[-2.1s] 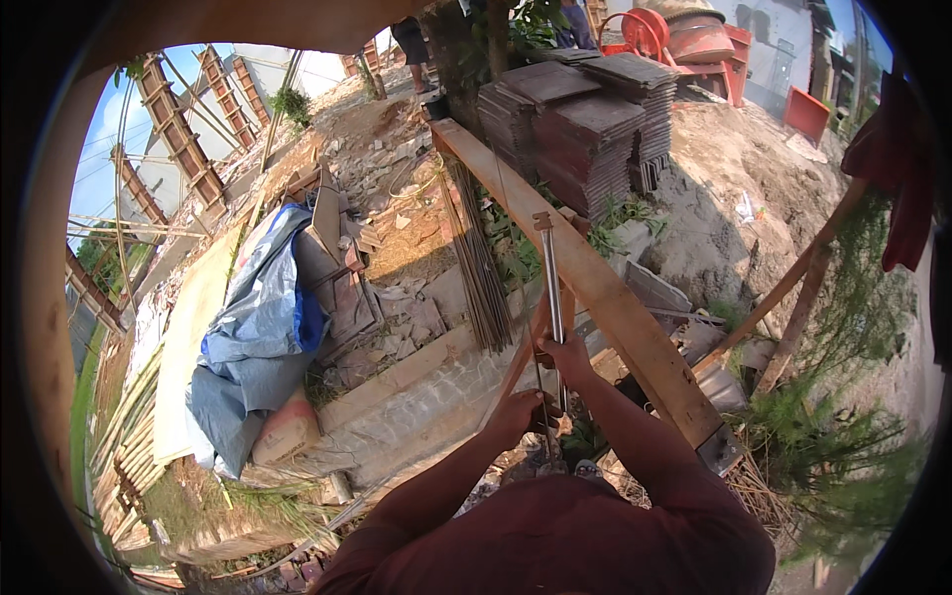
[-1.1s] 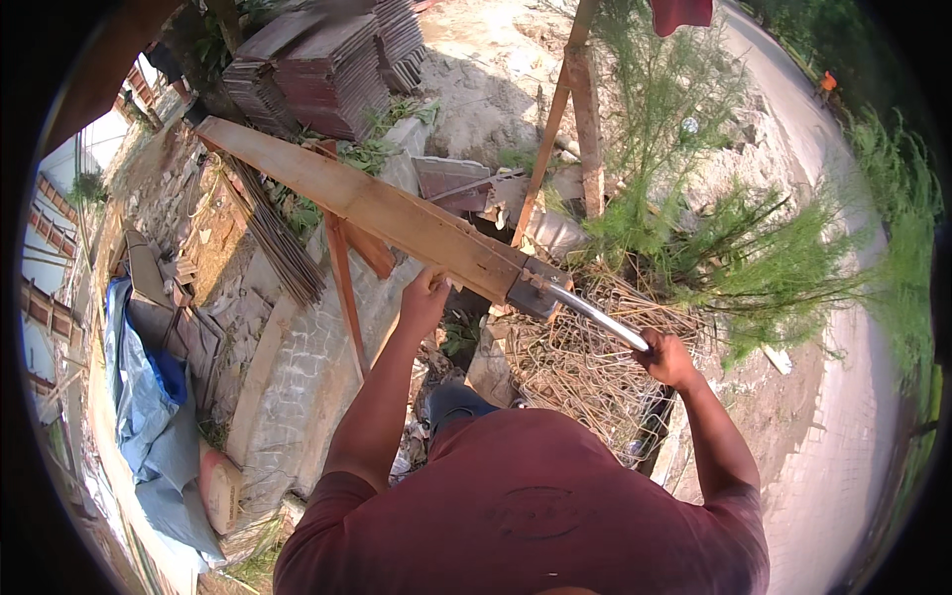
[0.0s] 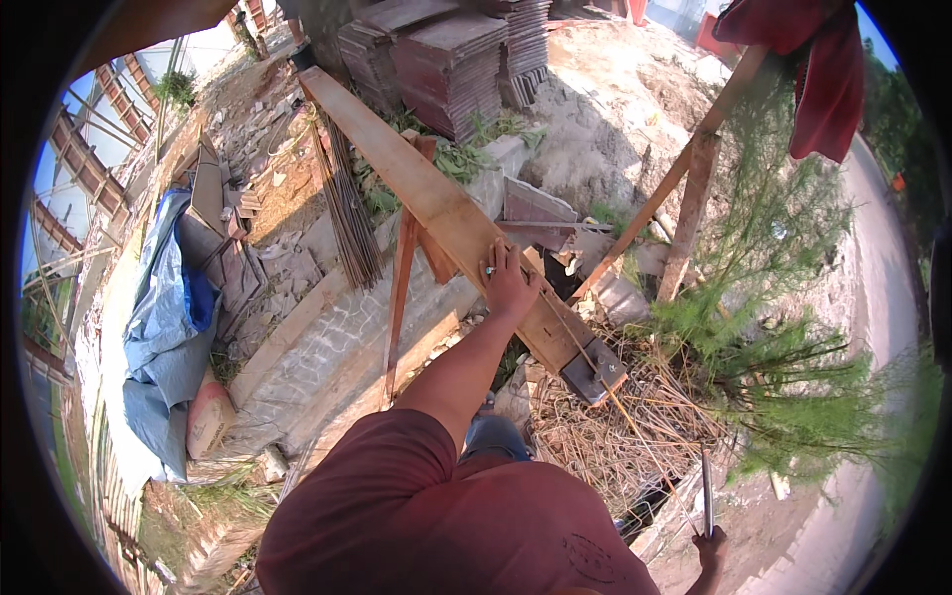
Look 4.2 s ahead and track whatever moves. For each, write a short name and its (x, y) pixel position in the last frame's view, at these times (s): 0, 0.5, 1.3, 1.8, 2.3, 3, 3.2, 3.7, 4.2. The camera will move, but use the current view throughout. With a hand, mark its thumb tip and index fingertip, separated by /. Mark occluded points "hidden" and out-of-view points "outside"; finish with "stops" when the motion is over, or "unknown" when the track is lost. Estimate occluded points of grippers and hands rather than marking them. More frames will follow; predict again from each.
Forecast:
metal rebar bending wrench: (708, 498) (700, 475) (714, 426) (679, 414) (680, 413) (676, 374) (678, 378) stops
right hand: (697, 540)/(708, 539) (695, 523)/(706, 521) (732, 470)/(744, 470) (719, 433)/(727, 431) (707, 418)/(716, 412) (707, 363)/(705, 359) (708, 368)/(709, 365) (699, 380)/(704, 372) (697, 390)/(699, 384)

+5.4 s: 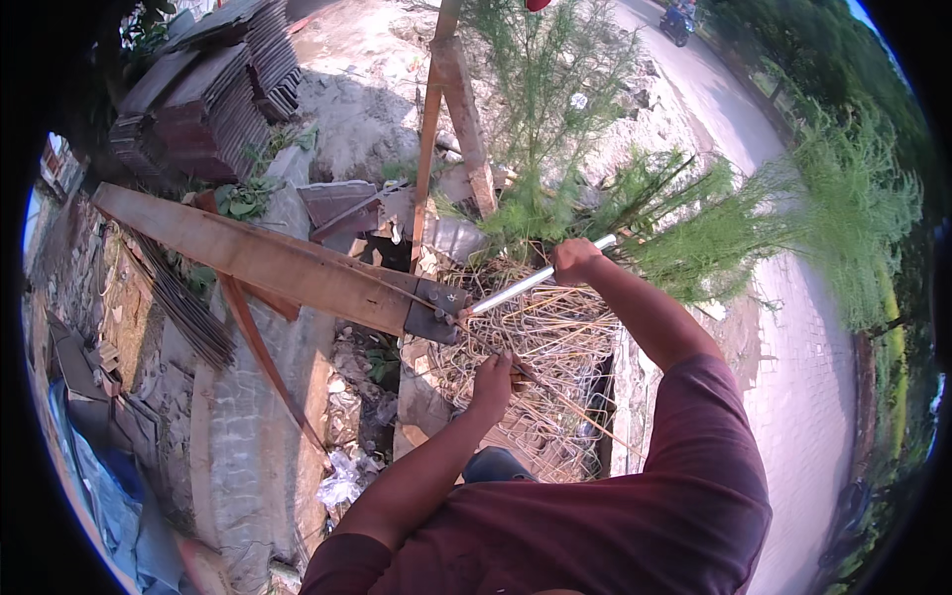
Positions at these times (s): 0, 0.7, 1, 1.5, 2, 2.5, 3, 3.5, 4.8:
metal rebar bending wrench: (533, 280) (541, 300) (540, 309) (515, 356) (519, 370) (496, 393) (516, 361) (539, 158) (498, 291)
thin steel rebar rod: (416, 299) (418, 292) (418, 302) (401, 298) (398, 276) (392, 285) (410, 288) (305, 222) (401, 285)
left hand: (506, 353)/(517, 362) (547, 531)/(551, 541) (482, 559)/(486, 572) (351, 547)/(350, 554) (345, 555)/(342, 561) (341, 537)/(336, 544) (394, 471)/(388, 471) (308, 508)/(322, 518) (297, 418)/(294, 426)
right hand: (562, 272)/(563, 269) (567, 311)/(575, 303) (564, 326)/(573, 317) (533, 375)/(552, 373) (564, 397)/(573, 418) (539, 431)/(544, 454) (555, 410)/(563, 404) (555, 258)/(566, 243) (523, 353)/(538, 352)

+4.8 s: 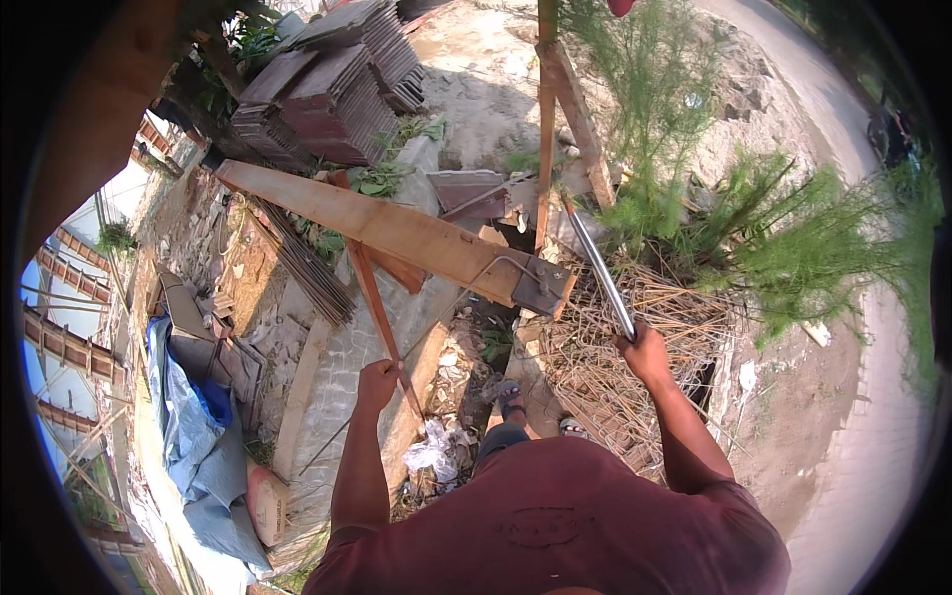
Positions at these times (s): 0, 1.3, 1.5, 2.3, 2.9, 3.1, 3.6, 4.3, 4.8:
metal rebar bending wrench: (604, 278) (669, 306) (660, 285) (652, 270) (638, 270) (636, 278) (606, 350) (607, 362) (580, 373)
thin steel rebar rod: (518, 265) (534, 275) (531, 277) (535, 270) (520, 269) (522, 269) (526, 285) (526, 260) (525, 267)
left hand: (403, 368)/(398, 376) (448, 324)/(442, 338) (446, 326)/(440, 339) (447, 319)/(440, 330) (628, 436)/(612, 417) (612, 442)/(600, 437) (459, 428)/(453, 426) (455, 450)/(454, 449) (418, 424)/(415, 423)
right hand: (619, 339)/(634, 341) (716, 294)/(721, 289) (700, 260)/(700, 254) (690, 250)/(691, 242) (686, 273)/(688, 268) (690, 287)/(690, 284) (637, 385)/(649, 382) (635, 411)/(646, 420) (601, 430)/(605, 450)

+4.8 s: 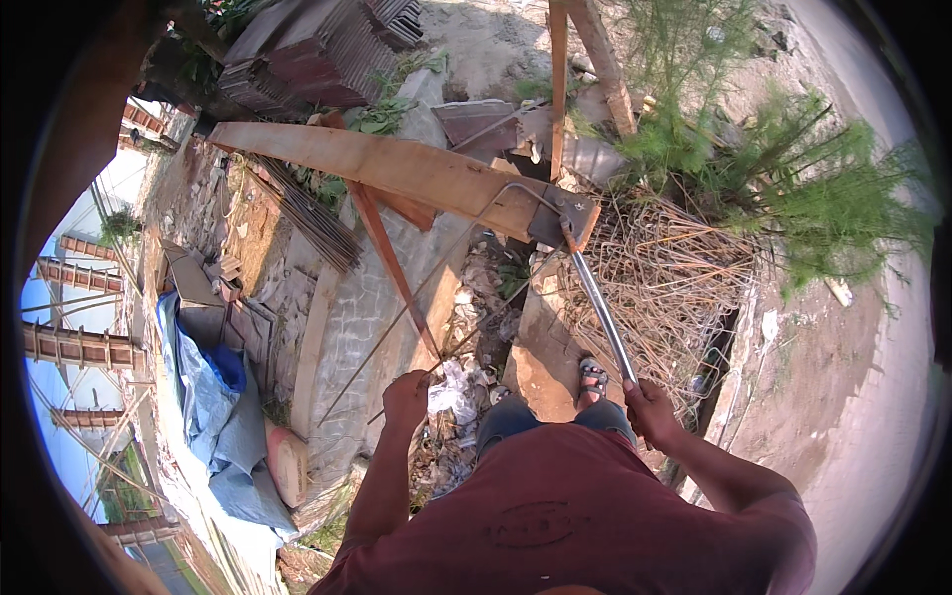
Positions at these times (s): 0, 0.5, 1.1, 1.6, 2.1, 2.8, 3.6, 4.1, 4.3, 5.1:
metal rebar bending wrench: (602, 315) (617, 314) (647, 298) (609, 233) (686, 185) (694, 163) (650, 173) (646, 191) (612, 258) (650, 157)
thin steel rebar rod: (538, 198) (543, 195) (533, 201) outside hidden (207, 5) (132, 173) (184, 196) (204, 241) (272, 135)
left hand: (428, 376)/(426, 375) (420, 361)/(418, 357) (388, 341)/(391, 352) (363, 324)/(380, 334) (477, 227)/(454, 203) (204, 5)/(222, 17) (112, 200)/(149, 117) (174, 179)/(199, 152) (180, 192)/(205, 202) (291, 120)/(287, 140)
right hand: (626, 381)/(629, 402) (637, 372)/(641, 392) (675, 359)/(683, 375) (578, 336)/(585, 338) (614, 260)/(624, 267) (647, 237)/(654, 241) (600, 235)/(606, 229) (607, 246)/(613, 241) (576, 320)/(581, 319) (655, 229)/(667, 235)

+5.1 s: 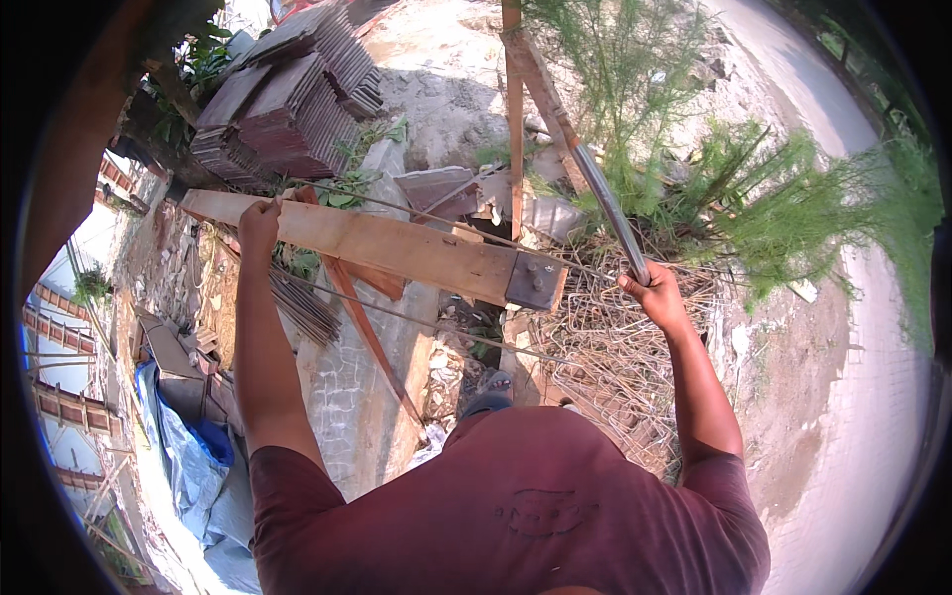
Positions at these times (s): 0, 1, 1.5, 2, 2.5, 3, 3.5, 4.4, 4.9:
metal rebar bending wrench: (614, 216) (605, 242) (662, 300) (650, 261) (640, 255) (650, 283) (624, 372) (578, 324) (604, 292)
thin steel rebar rod: (271, 208) (362, 226) (356, 230) (349, 243) (352, 245) (352, 242) (360, 234) (360, 231) (333, 223)
left hand: (283, 192)/(278, 211) (390, 238)/(366, 223) (381, 238)/(356, 223) (364, 254)/(358, 232) (360, 259)/(368, 237) (371, 250)/(360, 231) (379, 241)/(355, 225) (375, 234)/(360, 220) (339, 231)/(336, 219)
right hand: (624, 280)/(635, 284) (621, 305)/(634, 308) (706, 300)/(720, 300) (684, 220)/(685, 214) (665, 210)/(662, 210) (686, 249)/(686, 248) (666, 415)/(669, 420) (570, 383)/(577, 387) (564, 360)/(566, 367)

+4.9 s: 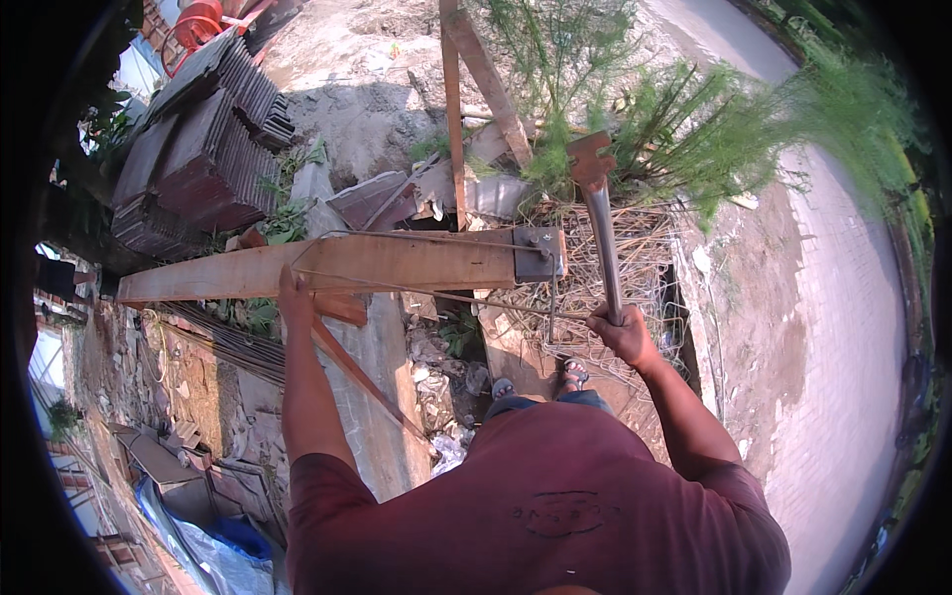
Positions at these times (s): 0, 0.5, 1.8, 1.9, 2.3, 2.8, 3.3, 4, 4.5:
metal rebar bending wrench: (605, 245) (691, 138) (624, 224) (626, 240) (637, 218) (613, 209) (610, 214) (627, 304) (664, 252)
thin steel rebar rod: (297, 262) (271, 210) (310, 259) (307, 264) (306, 270) (303, 275) (299, 265) (306, 259) (320, 266)
left hand: (297, 273)/(288, 261) (275, 203)/(281, 207) (316, 251)/(307, 255) (315, 252)/(306, 256) (309, 253)/(300, 262) (306, 256)/(295, 261) (303, 256)/(294, 259) (313, 248)/(300, 246) (471, 337)/(470, 321)
right hand: (590, 320)/(592, 327) (626, 214)/(625, 224) (642, 271)/(650, 278) (667, 268)/(678, 269) (660, 183)/(670, 176) (620, 161)/(616, 158) (632, 173)/(628, 170) (672, 325)/(674, 325) (657, 290)/(661, 304)

